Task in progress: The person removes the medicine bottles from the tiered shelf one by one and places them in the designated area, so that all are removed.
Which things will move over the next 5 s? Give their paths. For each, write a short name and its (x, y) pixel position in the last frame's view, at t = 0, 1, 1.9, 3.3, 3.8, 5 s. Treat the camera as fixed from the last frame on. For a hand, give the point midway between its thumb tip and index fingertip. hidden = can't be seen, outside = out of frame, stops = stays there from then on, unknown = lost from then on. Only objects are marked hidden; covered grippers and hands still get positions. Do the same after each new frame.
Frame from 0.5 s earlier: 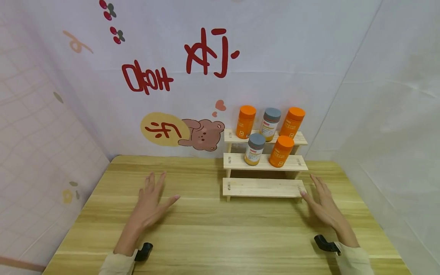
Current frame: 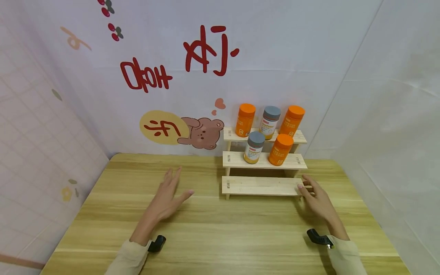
left hand: (185, 179) (198, 158) (210, 137) (231, 120) (240, 116) (245, 115)

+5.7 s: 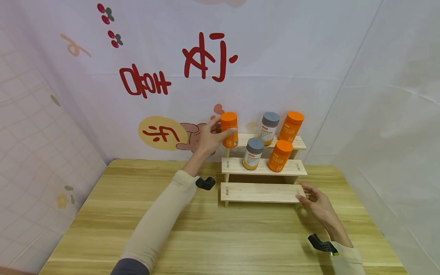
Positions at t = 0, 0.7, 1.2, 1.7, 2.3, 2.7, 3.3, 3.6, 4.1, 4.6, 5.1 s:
orange medicine bottle: (230, 130) (216, 134) (206, 141) (203, 149) (201, 159) (201, 163) stops
left hand: (230, 123) (215, 129) (206, 136) (203, 144) (201, 155) (200, 160) (200, 163) (200, 163) (201, 163) (201, 156) (202, 147)

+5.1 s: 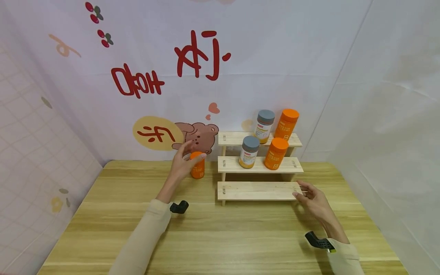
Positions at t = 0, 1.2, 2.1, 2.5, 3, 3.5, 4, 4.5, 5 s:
white bottle with gray cap: (263, 126) (263, 126) (263, 126) (263, 126) (263, 126) (264, 127) (262, 125) (254, 122) (243, 121)
left hand: (198, 147) (219, 133) (243, 122) (253, 119) (264, 118) (269, 119) (267, 116) (259, 115) (247, 113)

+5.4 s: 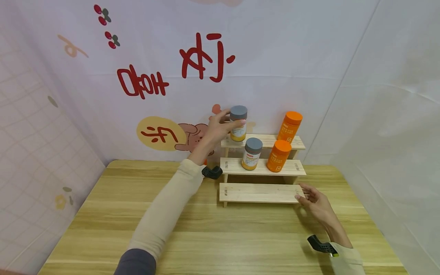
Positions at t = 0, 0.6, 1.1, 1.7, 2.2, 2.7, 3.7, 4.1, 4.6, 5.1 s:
white bottle with gray cap: (238, 123) (224, 128) (213, 132) (197, 138) (188, 145) (180, 152) (179, 167) stops
left hand: (242, 114) (225, 120) (213, 125) (197, 130) (187, 138) (179, 145) (177, 161) (177, 161) (176, 160) (174, 152)

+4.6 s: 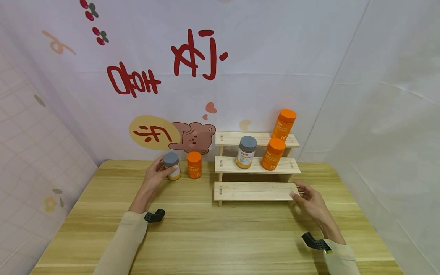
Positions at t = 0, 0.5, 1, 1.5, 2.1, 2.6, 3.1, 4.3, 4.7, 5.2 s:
left hand: (170, 160) (168, 152) (171, 142) (181, 135) (201, 129) (214, 127) (235, 125) (265, 109) (272, 109) (284, 112)

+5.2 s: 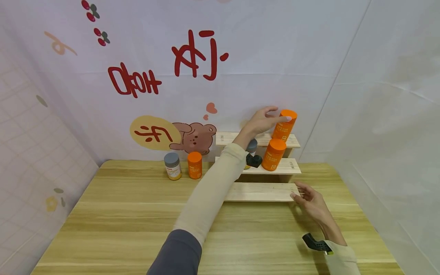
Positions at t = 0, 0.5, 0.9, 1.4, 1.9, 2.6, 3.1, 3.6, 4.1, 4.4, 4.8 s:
orange medicine bottle: (285, 126) (284, 126) (284, 126) (283, 123) (277, 120) (268, 115) (259, 114) (244, 120) (233, 130) (225, 138) (217, 149)
left hand: (285, 112) (292, 117) (292, 116) (290, 113) (283, 109) (273, 104) (265, 104) (248, 110) (235, 120) (227, 130) (217, 141)

